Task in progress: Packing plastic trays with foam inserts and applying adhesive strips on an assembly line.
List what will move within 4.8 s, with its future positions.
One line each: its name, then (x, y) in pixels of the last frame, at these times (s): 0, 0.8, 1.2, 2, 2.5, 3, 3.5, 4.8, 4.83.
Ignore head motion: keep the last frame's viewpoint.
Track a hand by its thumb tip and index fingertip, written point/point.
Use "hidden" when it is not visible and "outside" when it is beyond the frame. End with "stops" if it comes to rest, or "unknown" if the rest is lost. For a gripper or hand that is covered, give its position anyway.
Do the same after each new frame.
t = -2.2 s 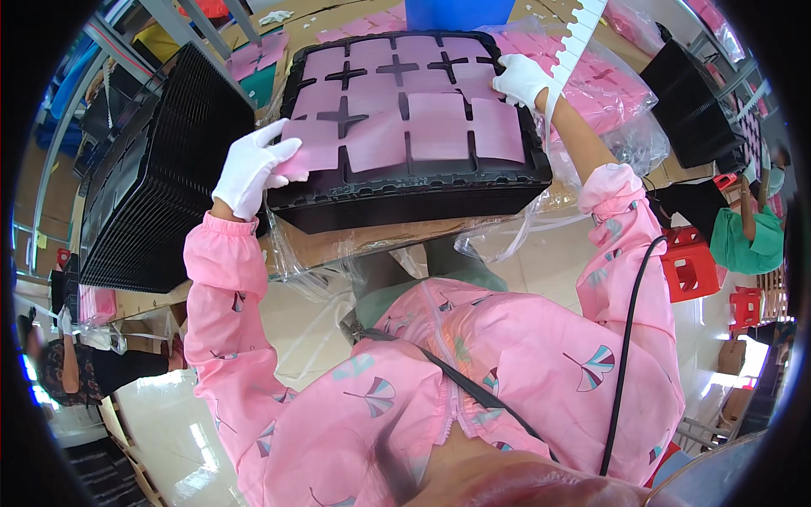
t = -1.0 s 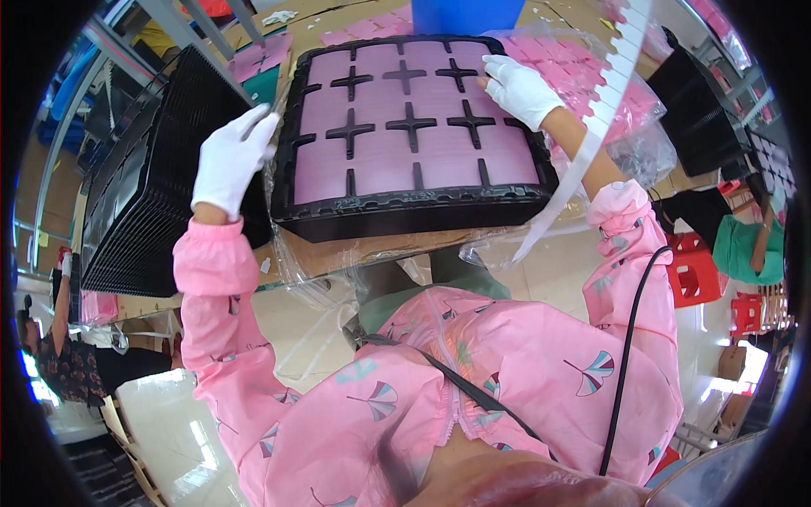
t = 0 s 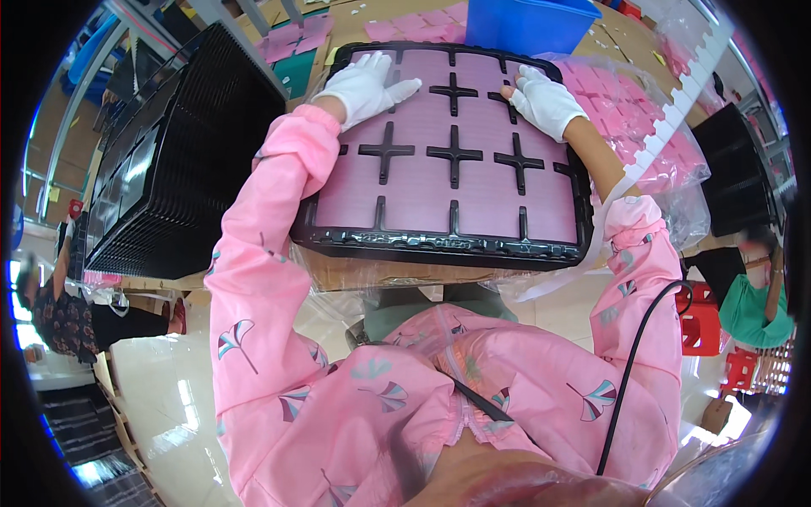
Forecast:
left hand: (412, 88)/(384, 56) (403, 98)/(367, 62) (398, 104)/(366, 62) (384, 274)/(364, 183) (377, 273)/(360, 189) (377, 268)/(356, 187) (372, 283)/(352, 202) (376, 224)/(362, 165) (375, 236)/(358, 173)
right hand: (504, 89)/(521, 81) (507, 96)/(533, 93) (515, 98)/(534, 90) (542, 268)/(548, 223) (546, 260)/(550, 218) (544, 258)/(549, 219) (561, 257)/(557, 229) (549, 206)/(550, 178) (551, 217)/(552, 188)

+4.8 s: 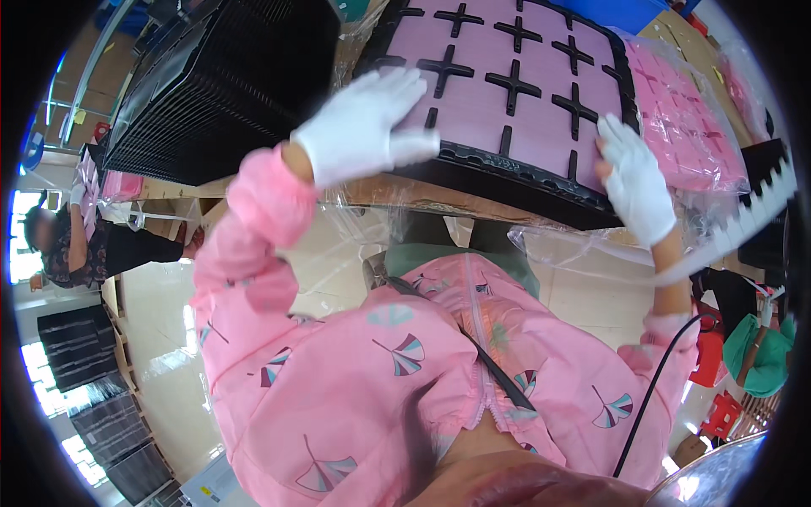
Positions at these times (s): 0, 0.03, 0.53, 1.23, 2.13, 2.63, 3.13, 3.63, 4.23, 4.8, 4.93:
black plastic tray: (512, 85) (512, 85) (512, 85) (512, 82) (135, 36) (165, 47) (170, 44) (176, 48) stops
long white strip of adhesive tabs: (748, 222) (748, 222) (748, 222) (748, 222) (748, 222) (748, 222) (748, 222) (748, 222) (755, 212) (687, 133) (664, 135)
left hand: (424, 139)/(417, 81) (422, 151)/(413, 87) (417, 176)/(394, 101) (501, 183)/(524, 123) (73, 91)/(95, 86) (104, 110)/(127, 112) (111, 99)/(115, 109) (390, 15)/outside (741, 137)/(723, 105) (681, 81)/(670, 77) (649, 87)/(639, 87)
right hand: (599, 164)/(603, 138) (599, 174)/(604, 147) (600, 212)/(610, 180) (614, 207)/(618, 176) (603, 162)/(614, 123) (595, 168)/(600, 132) (588, 167)/(589, 133) (665, 154)/(642, 132) (677, 218)/(653, 180) (574, 168)/(587, 168) (559, 188)/(580, 169)

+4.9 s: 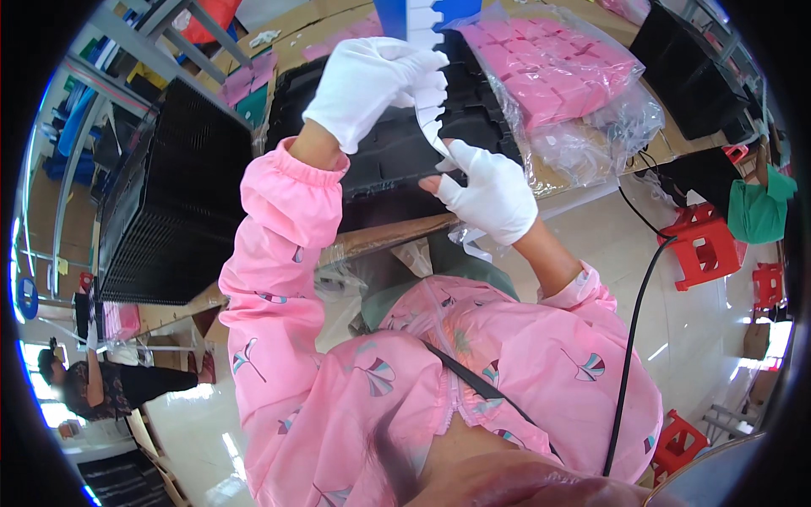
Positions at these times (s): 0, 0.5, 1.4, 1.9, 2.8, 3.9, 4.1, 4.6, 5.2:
long white strip of adhesive tabs: (428, 82) (426, 114) (413, 116) (395, 128) (406, 112) (392, 86) (385, 82) (370, 62) (372, 67)
small white adhesive tab: hidden (445, 104) (444, 106) (480, 148) hidden (472, 146) stops
small white adhesive tab: hidden hidden hidden hidden (405, 109) (429, 34) (454, 40) (448, 44) (441, 47)
left hand: (436, 55)/(440, 60) (440, 75)/(447, 87) (418, 68)/(432, 81) (418, 72)/(420, 88) (435, 74)/(435, 83) (410, 62)/(414, 72) (404, 58)/(410, 72) (391, 57)/(395, 72) (396, 59)/(401, 71)
right hand: (435, 178)/(448, 154) (453, 109)/(456, 76) (458, 111)/(454, 100) (488, 132)/(481, 138) (436, 122)/(436, 97) (460, 41)/(451, 36) (462, 35)/(455, 33) (455, 44)/(454, 46) (449, 38)/(444, 32)

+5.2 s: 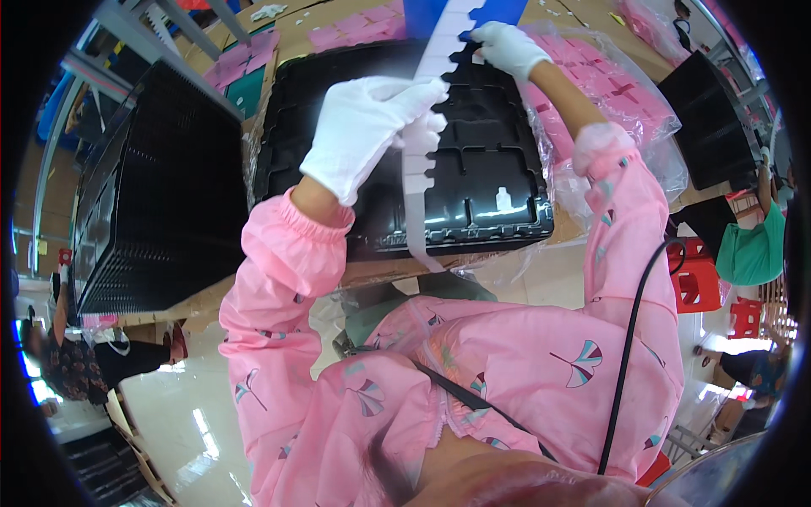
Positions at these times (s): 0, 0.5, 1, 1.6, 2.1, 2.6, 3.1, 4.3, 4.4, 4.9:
long white strip of adhesive tabs: (422, 114) (437, 151) (437, 164) (534, 178) (512, 200) (502, 197) (477, 184) (440, 142) (443, 144) (581, 70)
small white adhesive tab: hidden (443, 155) (436, 177) (323, 186) (290, 212) (296, 226) stops
small white adhesive tab: hidden hidden hidden hidden hidden hidden hidden (494, 97) (476, 92) (322, 72)
left hand: (440, 88)/(439, 98) (463, 94)/(453, 92) (466, 106)/(458, 108) (534, 212)/(537, 206) (490, 223)/(502, 220) (485, 225)/(496, 224) (477, 223)/(482, 217) (464, 124)/(465, 127) (468, 129)/(469, 134) (282, 213)/(262, 191)
right hand: (480, 46)/(475, 39) (455, 148)/(459, 131) (453, 158)/(458, 165) (342, 158)/(333, 153) (294, 189)/(296, 186) (307, 205)/(307, 198) (325, 147)/(309, 130) (487, 108)/(483, 92) (487, 86)/(483, 71) (317, 68)/(315, 67)

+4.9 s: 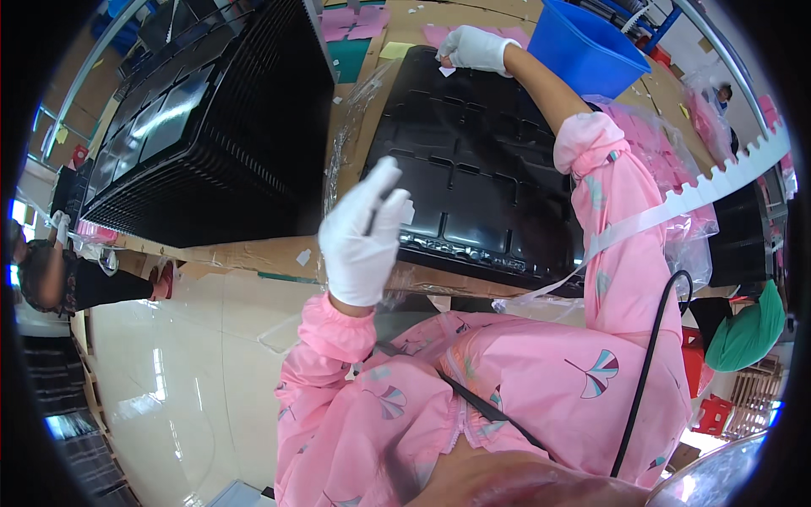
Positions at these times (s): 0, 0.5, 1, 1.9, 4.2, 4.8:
left hand: (405, 196)/(390, 165) (382, 189)/(368, 165) (379, 186)/(368, 166) (372, 139)/(375, 124) (342, 166)/(350, 147) (340, 168)/(350, 150)
right hand: (445, 66)/(440, 64) (442, 61)/(436, 68) (430, 59)/(433, 54) (443, 180)/(430, 175) (430, 197)/(427, 190) (428, 196)/(430, 181)

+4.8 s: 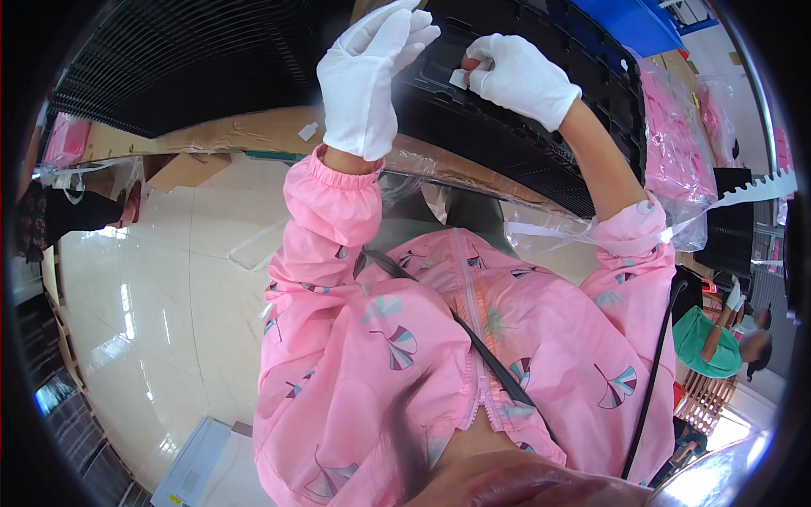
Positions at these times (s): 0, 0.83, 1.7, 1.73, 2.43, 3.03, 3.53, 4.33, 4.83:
left hand: (401, 13)/(408, 4) (398, 17)/(403, 7) (520, 55)/(520, 40) (528, 57)/(530, 41) (600, 100)/(600, 87) (605, 104)/(600, 87) (606, 105)/(601, 90) (616, 107)/(615, 106) (595, 69)/(594, 68)
right hand: (475, 76)/(474, 65) (467, 77)/(467, 75) (524, 69)/(519, 57) (546, 72)/(541, 58) (615, 165)/(611, 159) (617, 170)/(613, 168) (611, 173)/(611, 171) (603, 114)/(602, 107) (621, 66)/(619, 61)

